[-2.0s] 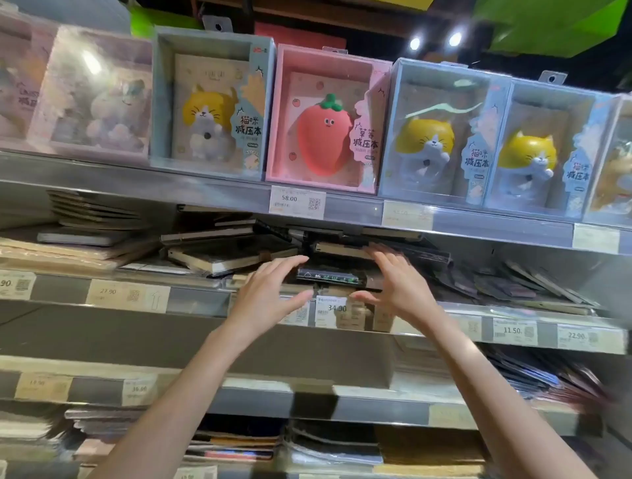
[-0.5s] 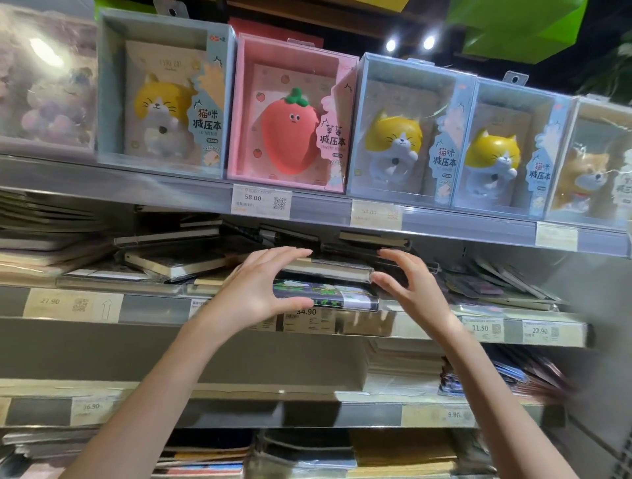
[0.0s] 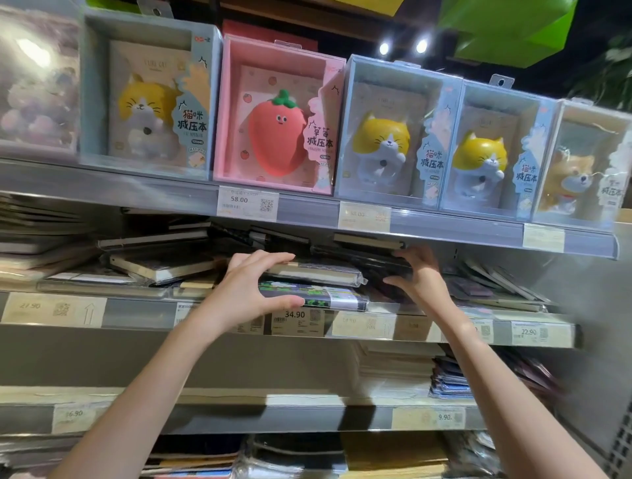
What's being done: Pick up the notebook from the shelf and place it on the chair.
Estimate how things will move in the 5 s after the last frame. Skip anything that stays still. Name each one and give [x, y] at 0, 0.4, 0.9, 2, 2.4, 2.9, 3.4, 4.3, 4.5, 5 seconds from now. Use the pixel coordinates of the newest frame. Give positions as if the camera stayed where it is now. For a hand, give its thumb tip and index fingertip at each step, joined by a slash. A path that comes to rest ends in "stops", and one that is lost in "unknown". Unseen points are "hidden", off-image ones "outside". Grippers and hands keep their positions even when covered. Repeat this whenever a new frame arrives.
dark notebook with green lettering: [314, 295] [315, 296] [310, 298] [296, 311] [293, 315] [298, 318] [302, 354] [294, 440] outside outside
checkered notebook with tan strap: [365, 260] [355, 257] [314, 260] [301, 272] [292, 269] [309, 274] [306, 288] [300, 348] [263, 423] outside
checkered notebook with tan paper band: [316, 273] [318, 275] [310, 276] [304, 288] [301, 287] [309, 291] [306, 281] [301, 258] [268, 300] outside
left hand: [306, 298]/[299, 250] [306, 301]/[301, 258] [305, 301]/[291, 237] [245, 315]/[281, 247] [250, 278]/[227, 230] [273, 255]/[263, 254] [269, 310]/[254, 289] [255, 391]/[233, 358] [213, 469]/[189, 434] outside
right hand: [385, 282]/[395, 257] [389, 267]/[386, 251] [354, 272]/[352, 252] [337, 321]/[335, 257] [322, 342]/[325, 254] [366, 240]/[347, 251] [357, 294]/[353, 258] [345, 344]/[348, 291] [323, 405]/[328, 336] outside

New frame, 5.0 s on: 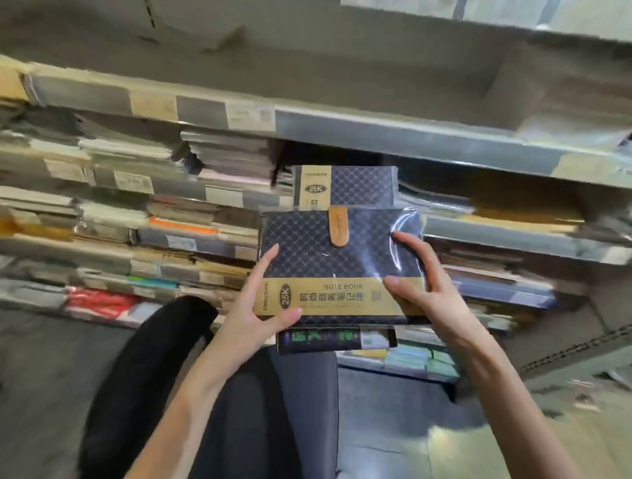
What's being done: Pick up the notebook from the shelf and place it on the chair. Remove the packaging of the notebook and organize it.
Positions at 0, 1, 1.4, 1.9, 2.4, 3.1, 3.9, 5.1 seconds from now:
dark notebook with green lettering: [334, 340] [281, 455] stops
checkered notebook with tan strap: [341, 267] [286, 408] [286, 409] [278, 420] stops
checkered notebook with tan paper band: [346, 188] [288, 364] [294, 368] stops
left hand: [303, 308]/[280, 242] [262, 439]/[256, 398] [261, 411]/[265, 384] [281, 353]/[286, 333] [301, 260]/[308, 230] [341, 26]/outside outside outside
right hand: [387, 280]/[390, 233] [310, 419]/[309, 395] [318, 395]/[318, 377] [326, 347]/[331, 325] [344, 256]/[346, 227] [394, 30]/outside outside outside

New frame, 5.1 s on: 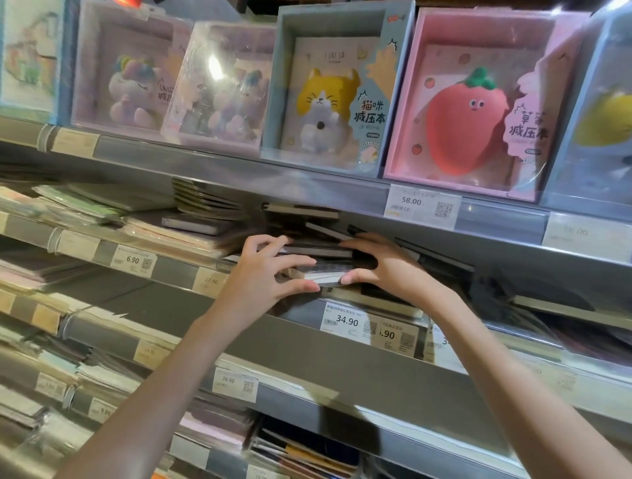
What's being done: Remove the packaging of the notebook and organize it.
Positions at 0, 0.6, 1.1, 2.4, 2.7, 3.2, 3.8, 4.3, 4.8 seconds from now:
checkered notebook in loose plastic wrap: [318, 274] [317, 264] [317, 285] [269, 243] [174, 322] outside outside outside outside
black notebook with white card and gold emblem: [314, 251] [319, 244] [324, 263] outside hidden hidden hidden hidden outside
left hand: [319, 279]/[312, 257] [310, 273]/[305, 238] [274, 287]/[298, 249] [211, 249]/[132, 151] outside outside outside outside outside
right hand: [337, 278]/[336, 238] [326, 277]/[326, 236] [341, 302]/[333, 245] [330, 281]/[338, 200] [278, 353]/[300, 245] outside outside outside outside

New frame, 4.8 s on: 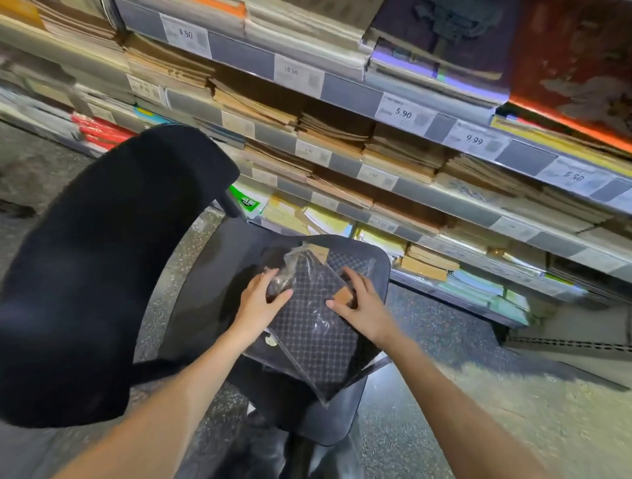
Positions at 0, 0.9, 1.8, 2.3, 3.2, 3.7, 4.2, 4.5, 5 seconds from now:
checkered notebook in loose plastic wrap: [318, 326] [313, 327] [316, 324] [318, 324] [322, 326] [325, 325] [337, 275] [334, 268] [360, 327]
left hand: [289, 289]/[278, 268] [301, 278]/[300, 254] [312, 299]/[305, 259] [309, 257]/[309, 258] [315, 266]/[310, 261] [313, 265]/[301, 249] [368, 256]/[341, 233] [349, 271]/[337, 229] [326, 300]/[336, 269]
right hand: [324, 298]/[343, 266] [312, 252]/[313, 243] [314, 249]/[316, 250] [317, 250]/[320, 244] [348, 251]/[339, 258] [334, 299]/[341, 296] [366, 261]/[351, 262] [348, 268]/[349, 251] [393, 317]/[408, 302]

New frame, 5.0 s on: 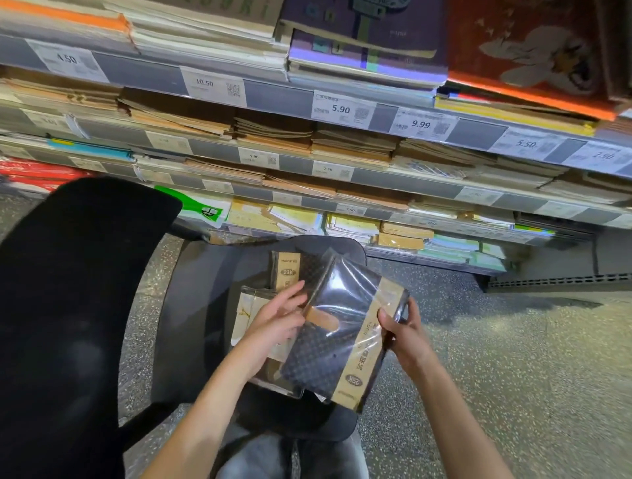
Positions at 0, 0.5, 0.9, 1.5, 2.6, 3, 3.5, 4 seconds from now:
checkered notebook with tan strap: hidden hidden hidden hidden [246, 335] [246, 335] [246, 335] [272, 335]
checkered notebook in loose plastic wrap: [346, 331] [366, 345] [345, 339] [389, 359] [329, 333] [327, 329] [331, 345] [342, 332]
black notebook with white card and gold emblem: [259, 331] [277, 339] [258, 343] [302, 344] [210, 329] [191, 332] [207, 330] [207, 335]
black notebook with white card: [344, 357] [344, 357] [337, 330] [328, 297] [249, 294] [205, 285] stops
left hand: [304, 320]/[308, 284] [264, 321]/[246, 299] [246, 327]/[234, 311] [281, 312]/[275, 298] [188, 313]/[192, 304] [164, 329]/[161, 317] [199, 330]/[182, 312] [252, 326]/[253, 320]
right hand: [375, 315]/[388, 294] [390, 323]/[393, 314] [370, 314]/[374, 304] [419, 334]/[419, 323] [343, 296]/[346, 283] [335, 291]/[346, 287] [354, 315]/[362, 312] [350, 292]/[355, 278]

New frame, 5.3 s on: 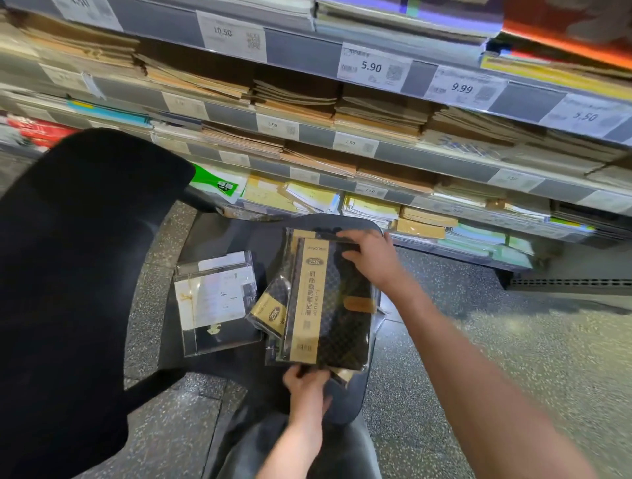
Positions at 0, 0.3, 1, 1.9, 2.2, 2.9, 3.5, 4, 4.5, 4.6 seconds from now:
dark notebook with green lettering: [294, 357] [294, 357] [294, 357] [294, 357] [294, 357] [294, 357] [307, 350] [307, 352] [309, 358] [307, 359]
checkered notebook with tan strap: [271, 306] [271, 306] [276, 323] hidden hidden hidden hidden hidden hidden hidden
checkered notebook in loose plastic wrap: [331, 303] [333, 303] [320, 306] [321, 279] stops
left hand: [330, 369]/[311, 359] [299, 319]/[287, 302] [302, 325]/[272, 320] [305, 255]/[285, 240] [283, 263]/[280, 258] [271, 344]/[270, 338] [277, 357]/[271, 341] [279, 366]/[270, 343] [266, 385]/[260, 359] [259, 388]/[257, 362]
right hand: [346, 250]/[338, 230] [348, 297]/[366, 285] [336, 300]/[346, 264] [337, 292]/[354, 271] [341, 291]/[368, 272] [346, 285]/[359, 277] [327, 369]/[344, 348] [325, 387]/[337, 366] [320, 378]/[344, 361] [316, 380]/[336, 358]

